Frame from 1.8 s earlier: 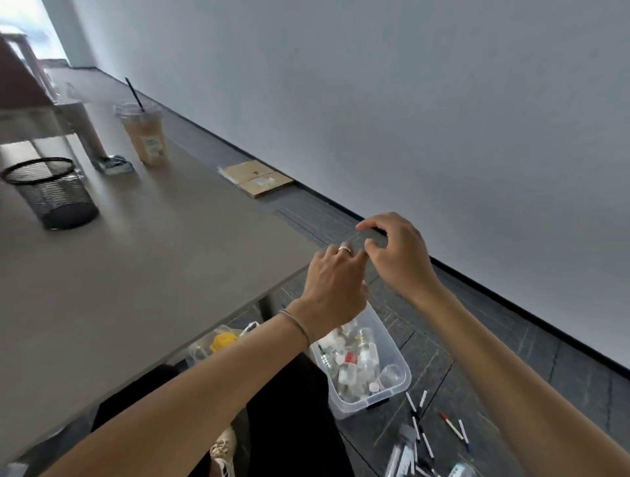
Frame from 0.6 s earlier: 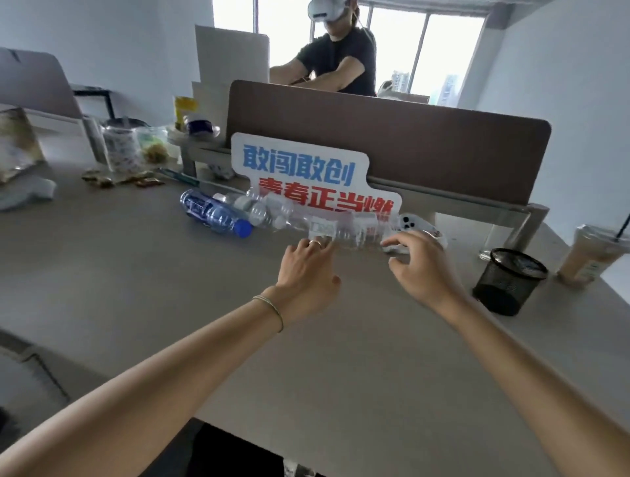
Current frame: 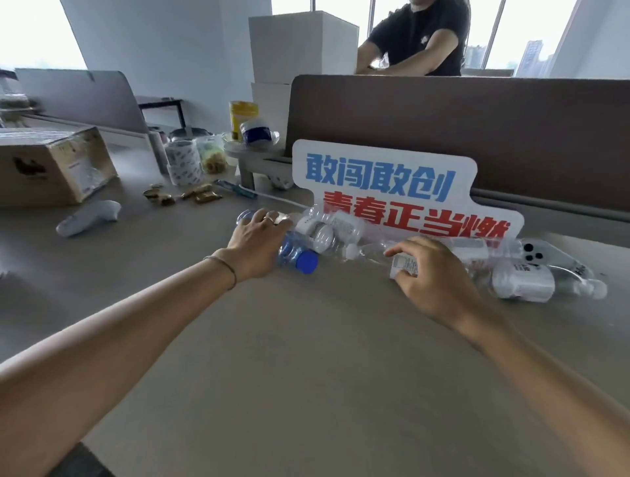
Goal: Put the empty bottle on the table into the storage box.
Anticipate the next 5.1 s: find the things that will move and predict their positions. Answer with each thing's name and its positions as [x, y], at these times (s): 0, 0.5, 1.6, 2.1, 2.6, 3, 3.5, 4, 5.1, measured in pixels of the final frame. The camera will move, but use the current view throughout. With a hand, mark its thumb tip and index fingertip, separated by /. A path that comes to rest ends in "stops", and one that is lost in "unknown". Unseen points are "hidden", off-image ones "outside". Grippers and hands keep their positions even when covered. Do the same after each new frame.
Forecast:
blue-capped bottle with blue label: [281, 246] [261, 233] [233, 250] [453, 333] outside hidden hidden outside outside
clear bottle with white label: [323, 234] [323, 234] [364, 265] outside hidden hidden hidden hidden outside
left hand: [277, 258]/[289, 226] [263, 257]/[255, 216] [253, 266]/[221, 251] [481, 374]/[441, 333] outside unknown
right hand: [397, 273]/[387, 255] [340, 239]/[336, 223] [366, 293]/[367, 249] outside unknown

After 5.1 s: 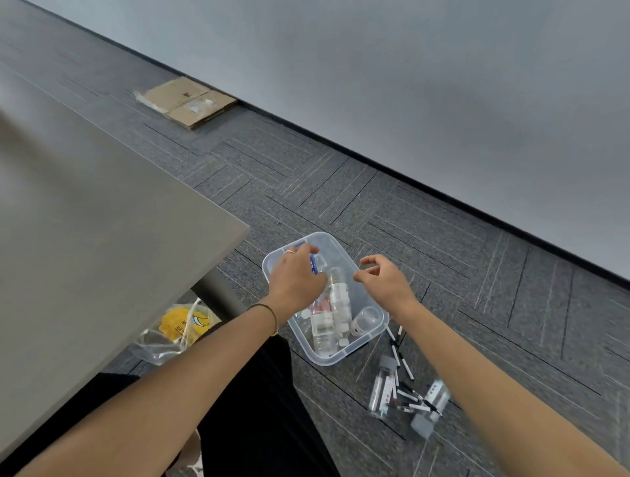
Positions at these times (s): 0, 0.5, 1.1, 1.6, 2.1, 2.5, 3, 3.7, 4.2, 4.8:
clear bottle with white label: hidden hidden hidden hidden hidden hidden hidden hidden outside [179, 164]
clear bottle with white label: outside outside outside outside outside outside outside outside outside [303, 141]
left hand: [322, 274]/[316, 250] [334, 224]/[335, 182] outside unknown
right hand: [354, 274]/[360, 264] [342, 224]/[343, 188] outside outside outside outside outside unknown

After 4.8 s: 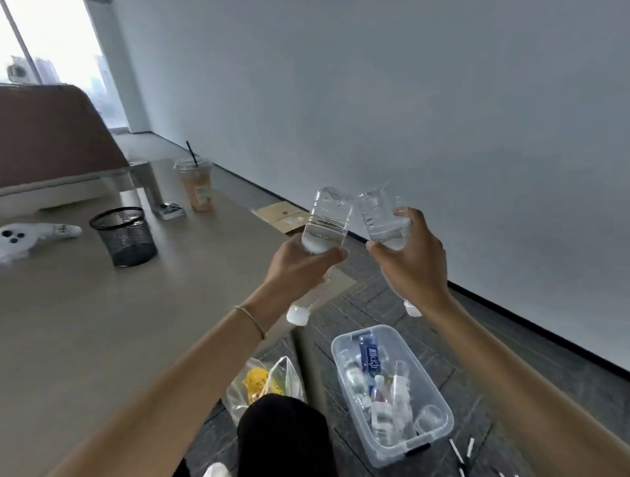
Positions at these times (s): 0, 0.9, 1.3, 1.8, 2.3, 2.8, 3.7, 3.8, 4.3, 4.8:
clear bottle with white label: [319, 246] [365, 349] [375, 377] stops
clear bottle with white label: [391, 239] [451, 365] [439, 368] [416, 413] stops
left hand: [348, 253]/[333, 252] [386, 340]/[367, 330] [382, 337]/[369, 326] [394, 344]/[385, 331] [411, 323]/[412, 299] [291, 275]/[296, 248] outside outside outside outside
right hand: [369, 242]/[393, 213] [438, 339]/[447, 332] [431, 338]/[441, 339] [444, 349]/[447, 339] [435, 309]/[437, 290] [303, 269]/[303, 245] outside outside outside outside

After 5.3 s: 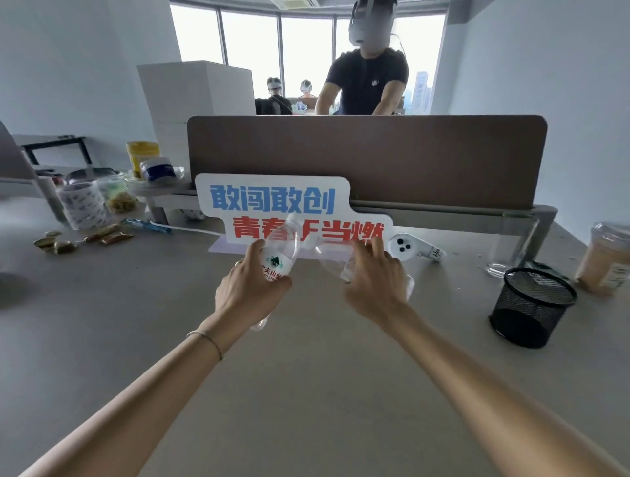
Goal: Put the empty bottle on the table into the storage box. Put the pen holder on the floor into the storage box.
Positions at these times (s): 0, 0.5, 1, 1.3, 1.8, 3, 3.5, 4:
clear bottle with red and green logo: [276, 266] [403, 325] outside outside outside outside stops
clear bottle with white label: [362, 272] [476, 310] outside outside hidden outside stops
left hand: [286, 277]/[267, 241] [418, 342]/[391, 294] outside unknown
right hand: [352, 283]/[352, 246] [474, 357]/[506, 311] outside unknown

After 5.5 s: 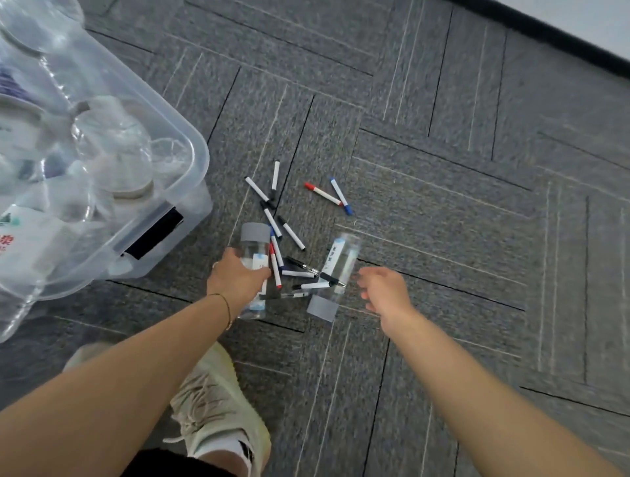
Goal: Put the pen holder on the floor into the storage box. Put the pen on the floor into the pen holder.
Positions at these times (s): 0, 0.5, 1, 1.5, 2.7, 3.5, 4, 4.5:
clear tube container with gray lid: [254, 270] [258, 259] [265, 243] [12, 160] [8, 137] stops
clear tube container with gray lid: [334, 276] [335, 275] [369, 246] [237, 170] outside outside outside hidden
white marker with red cap: [276, 268] [276, 268] [276, 268] [276, 268] [276, 268] [276, 268] [261, 255] [232, 231]
left hand: [269, 269]/[247, 258] [274, 255]/[244, 232] [282, 242]/[242, 207] outside outside [224, 298]/[216, 314] [264, 267]/[251, 271] [238, 236]/[248, 243]
right hand: [365, 279]/[359, 277] [334, 260]/[356, 252] [355, 231]/[372, 227] [131, 122]/[177, 121] [82, 126]/[123, 85] [294, 260]/[292, 267] [291, 233]/[285, 245] [278, 244]/[288, 251]

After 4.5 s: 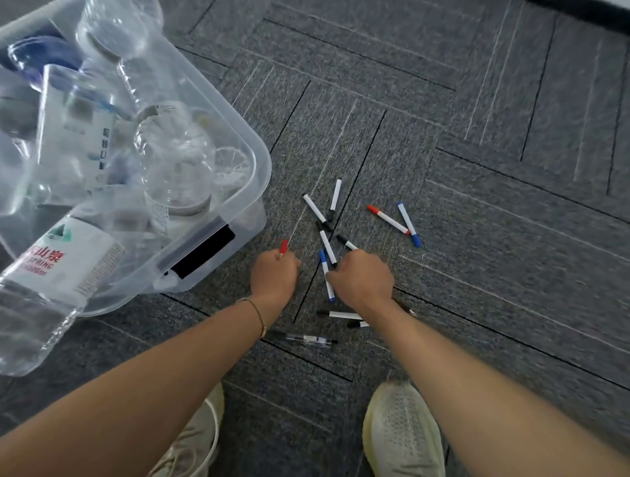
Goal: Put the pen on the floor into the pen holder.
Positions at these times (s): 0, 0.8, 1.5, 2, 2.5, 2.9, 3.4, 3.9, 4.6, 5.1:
white marker with red cap: [282, 251] [311, 231] [302, 207] [303, 208] [301, 227] [398, 227] [366, 209] hidden hidden hidden
white marker with blue cap: [327, 275] [394, 225] [352, 237] [360, 186] [358, 183] [451, 170] [412, 204] [436, 229] [370, 318] [428, 312]
white marker with black cap: [327, 245] [328, 246] [307, 204] [305, 204] [305, 217] [332, 211] [369, 203] hidden hidden hidden
white marker with black cap: [349, 244] [349, 244] [352, 231] hidden hidden hidden hidden hidden hidden hidden
white marker with black cap: [316, 210] [316, 210] [317, 210] [304, 202] hidden hidden hidden hidden hidden hidden
white marker with black cap: [335, 199] [335, 199] [335, 199] [335, 199] [356, 182] [449, 166] [408, 201] hidden hidden hidden
white marker with red cap: [388, 219] [388, 219] [388, 219] [388, 219] [388, 219] [405, 223] [370, 206] hidden hidden hidden
white marker with blue cap: [408, 224] [408, 224] [408, 224] [408, 224] [408, 224] [408, 224] [399, 213] [427, 226] [364, 314] [406, 293]
black click pen: [369, 291] [369, 291] [369, 291] [369, 291] [369, 291] [369, 291] [369, 291] [385, 295] [337, 282] [348, 285]
white marker with black cap: [359, 324] [359, 324] [359, 324] [359, 324] [359, 324] [359, 324] [359, 324] [359, 324] [369, 335] [420, 317]
white marker with black cap: [340, 315] [340, 315] [340, 315] [340, 315] [340, 315] [340, 315] [340, 315] [340, 315] [340, 315] [338, 330]
left hand: [289, 259]/[300, 268] [329, 233]/[311, 249] [313, 208]/[314, 219] [312, 212]/[309, 226] [308, 226]/[313, 241] [390, 218]/[407, 199] [372, 211]/[357, 222] [380, 280]/[380, 266] [344, 289]/[336, 304] [352, 301]/[341, 307]
right hand: [332, 272]/[343, 283] [388, 220]/[379, 228] [351, 246]/[363, 253] [351, 188]/[359, 202] [353, 190]/[359, 200] [443, 181]/[440, 189] [404, 219]/[414, 223] [417, 232]/[426, 248] [380, 328]/[383, 326] [404, 317]/[416, 314]

